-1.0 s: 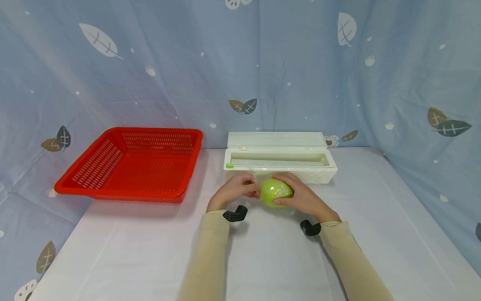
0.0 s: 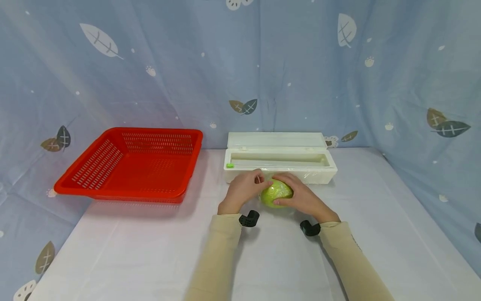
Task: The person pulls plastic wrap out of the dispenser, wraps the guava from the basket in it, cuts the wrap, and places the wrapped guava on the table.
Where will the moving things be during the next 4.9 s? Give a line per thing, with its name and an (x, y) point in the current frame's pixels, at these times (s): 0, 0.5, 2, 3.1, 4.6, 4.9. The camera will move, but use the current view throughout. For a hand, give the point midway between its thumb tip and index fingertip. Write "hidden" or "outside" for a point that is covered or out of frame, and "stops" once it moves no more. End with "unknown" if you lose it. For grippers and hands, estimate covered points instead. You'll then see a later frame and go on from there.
left hand: (266, 186) (269, 193) (283, 189) (279, 186) (277, 186) (275, 185)
right hand: (272, 191) (272, 191) (271, 192) (304, 178) (294, 183) (289, 183)

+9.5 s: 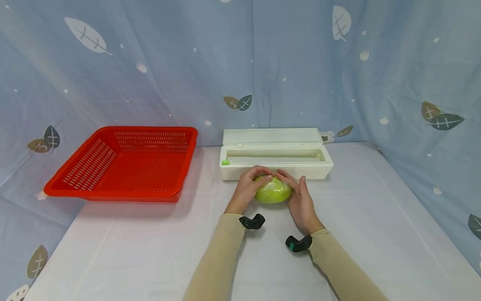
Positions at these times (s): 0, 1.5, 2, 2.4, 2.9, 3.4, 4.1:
right hand: (286, 178) (271, 185) (271, 192) (271, 187) (276, 186) (279, 185) (277, 193)

